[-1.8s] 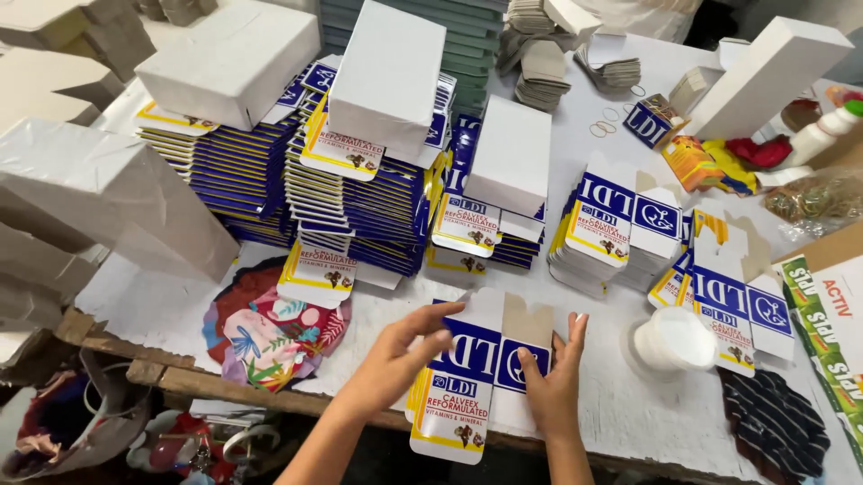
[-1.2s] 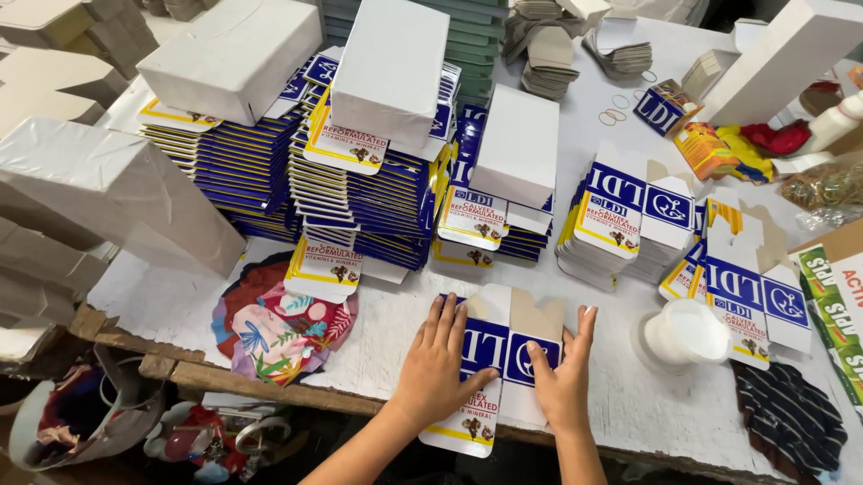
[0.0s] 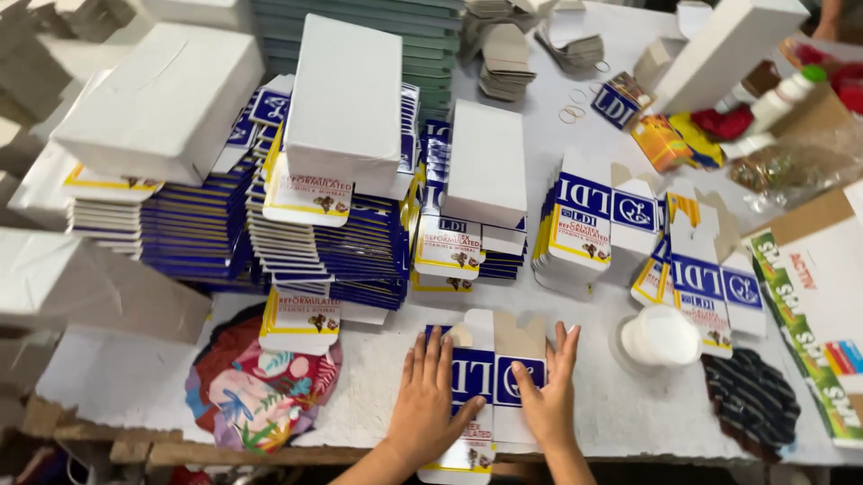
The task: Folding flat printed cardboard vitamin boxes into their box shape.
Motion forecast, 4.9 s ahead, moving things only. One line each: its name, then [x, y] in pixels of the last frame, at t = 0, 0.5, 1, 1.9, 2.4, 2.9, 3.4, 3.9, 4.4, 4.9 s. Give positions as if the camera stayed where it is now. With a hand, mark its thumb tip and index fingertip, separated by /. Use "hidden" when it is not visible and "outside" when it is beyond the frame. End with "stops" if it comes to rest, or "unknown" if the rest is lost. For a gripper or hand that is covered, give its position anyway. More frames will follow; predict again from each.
blue, white and yellow LDI vitamin carton: [485, 388] [492, 389] [493, 378] [491, 379] [493, 383] [486, 388] [508, 400] [490, 403] stops
left hand: [482, 399]/[442, 339] [489, 395]/[451, 340] [487, 385]/[450, 329] [487, 386]/[452, 331] [487, 389]/[458, 339] [486, 387]/[454, 338] [484, 365]/[473, 340] [471, 353]/[466, 347] [480, 355]/[491, 331] [496, 385]/[517, 364]
right hand: [515, 365]/[576, 328] [522, 365]/[583, 325] [594, 364]/[632, 334] [649, 338]/[674, 310] [555, 345]/[547, 323] [495, 353]/[471, 330] [560, 347]/[589, 317] [543, 342]/[547, 304] [527, 349]/[535, 312] [575, 262]/[585, 222]

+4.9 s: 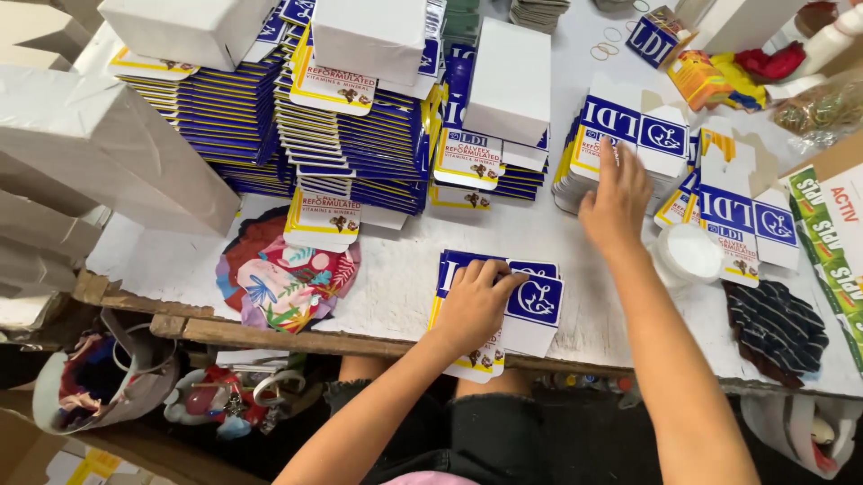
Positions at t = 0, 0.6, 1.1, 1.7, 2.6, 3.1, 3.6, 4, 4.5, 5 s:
blue, white and yellow LDI vitamin carton: [502, 313] [436, 345] [436, 345] [436, 345] hidden hidden hidden hidden hidden hidden
blue, white and yellow LDI vitamin carton: [631, 139] [514, 281] [503, 305] [509, 321] [511, 299] [512, 298] [514, 295] [511, 293] [510, 292] [506, 310]
left hand: [505, 295]/[527, 276] [475, 246]/[487, 263] [476, 244]/[483, 231] [482, 255]/[490, 272] [512, 312]/[475, 244] [513, 312]/[474, 245] [514, 308]/[474, 248] [513, 308]/[471, 249] [512, 304]/[470, 253] [478, 255]/[473, 257]
right hand: [594, 187]/[607, 140] [547, 355]/[552, 288] [550, 277]/[572, 233] [576, 281]/[553, 253] [657, 266]/[694, 242] [661, 266]/[696, 237] [583, 269]/[575, 248] [565, 267]/[553, 246] [548, 264]/[562, 227] [558, 261]/[578, 226]

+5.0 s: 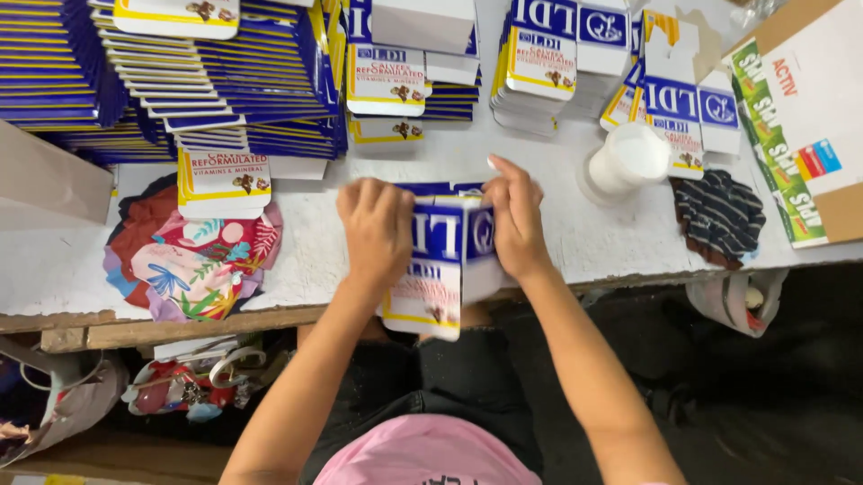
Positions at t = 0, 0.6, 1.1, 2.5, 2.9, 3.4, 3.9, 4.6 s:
blue, white and yellow LDI vitamin carton: [566, 38] [566, 38] [484, 152] [444, 236] [442, 238] [453, 246] [430, 245] [440, 240]
left hand: [408, 196]/[403, 199] [447, 224]/[456, 196] [385, 172]/[432, 176] [441, 241]/[400, 188] [437, 239]/[390, 189] [425, 213]/[398, 190] [398, 189]/[389, 173] [460, 206]/[439, 168]
right hand: [497, 188]/[514, 144] [505, 137]/[523, 80] [516, 232]/[502, 219] [501, 202]/[492, 178] [436, 221]/[417, 182] [529, 191]/[551, 159] [475, 189]/[482, 144] [684, 221]/[645, 182]

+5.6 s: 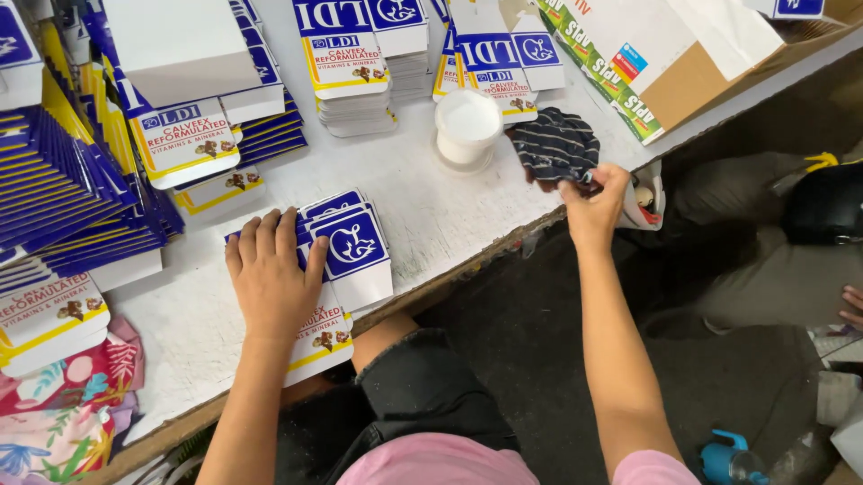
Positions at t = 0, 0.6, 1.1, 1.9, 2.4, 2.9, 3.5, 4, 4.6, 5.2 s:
right hand: [562, 186]/[599, 167] [670, 237]/[624, 199] [638, 214]/[576, 189] [647, 218]/[597, 189] [653, 199]/[604, 188] [644, 196]/[599, 183] [646, 188]/[608, 184] [612, 189]/[614, 193] [578, 203]/[592, 205] [447, 255]/[484, 207]

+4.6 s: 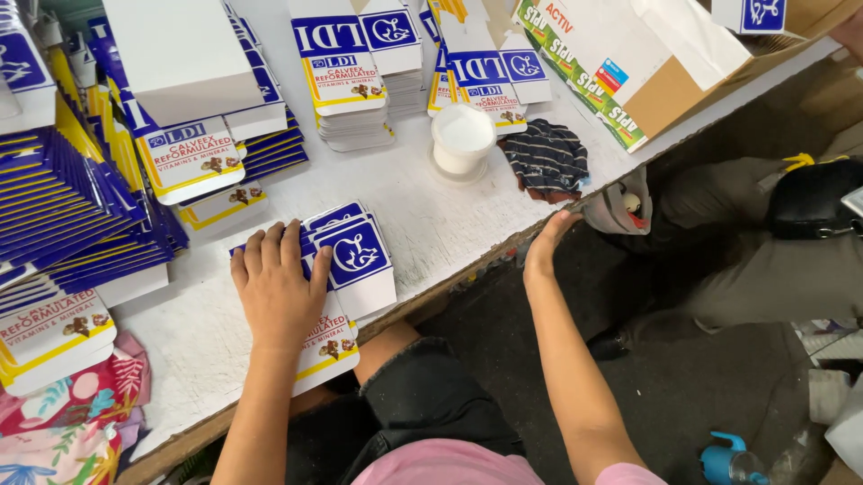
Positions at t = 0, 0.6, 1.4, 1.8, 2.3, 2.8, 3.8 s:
left hand: [326, 249]/[292, 221] [328, 257]/[286, 230] [310, 257]/[276, 232] [309, 258]/[278, 232] [312, 260]/[281, 232] [314, 259]/[281, 233] [282, 268]/[240, 233]
right hand: [567, 213]/[581, 214] [444, 265]/[478, 218] [325, 236]/[317, 180] [325, 240]/[317, 184] stops

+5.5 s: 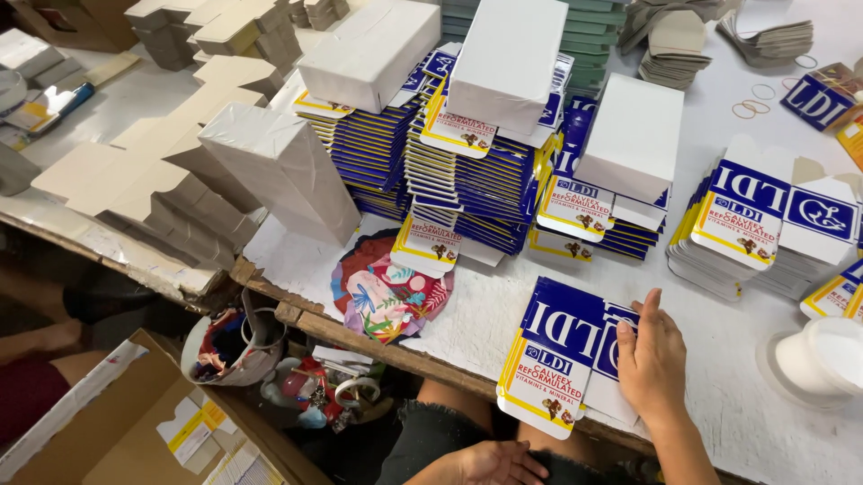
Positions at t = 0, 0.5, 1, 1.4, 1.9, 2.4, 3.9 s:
left hand: [526, 445]/[540, 475] [338, 337]/[430, 303] [543, 470]/outside [535, 447]/[545, 480] stops

